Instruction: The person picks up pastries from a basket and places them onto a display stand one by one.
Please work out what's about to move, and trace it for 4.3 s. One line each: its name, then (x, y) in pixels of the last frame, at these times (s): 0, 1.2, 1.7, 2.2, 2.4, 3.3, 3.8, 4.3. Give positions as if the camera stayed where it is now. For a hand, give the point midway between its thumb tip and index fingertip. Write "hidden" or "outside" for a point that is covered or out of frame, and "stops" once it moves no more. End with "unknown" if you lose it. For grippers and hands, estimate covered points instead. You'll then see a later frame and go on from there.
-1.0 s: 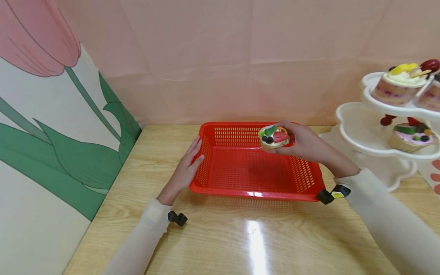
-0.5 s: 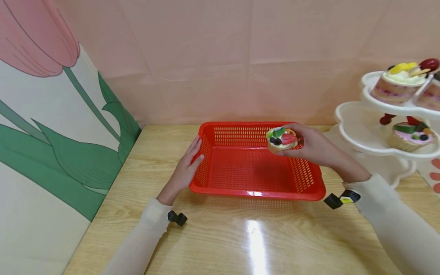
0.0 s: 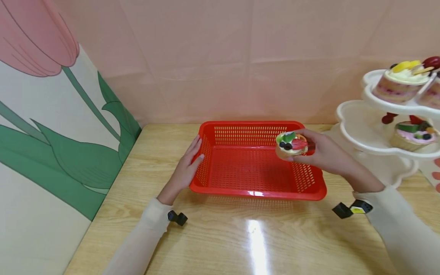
fruit tart with green leaves and strawberry: (291, 145) (323, 150) (343, 148) (360, 148) (367, 147) (376, 137) (375, 132) (374, 127)
right hand: (297, 148) (328, 155) (349, 151) (364, 152) (371, 152) (379, 144) (380, 135) (377, 130)

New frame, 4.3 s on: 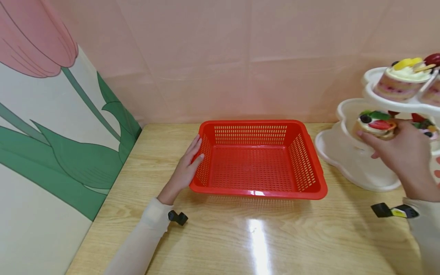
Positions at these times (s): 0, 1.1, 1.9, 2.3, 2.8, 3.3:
right hand: (379, 129) (380, 126) (377, 134) (381, 133) (389, 137) unknown

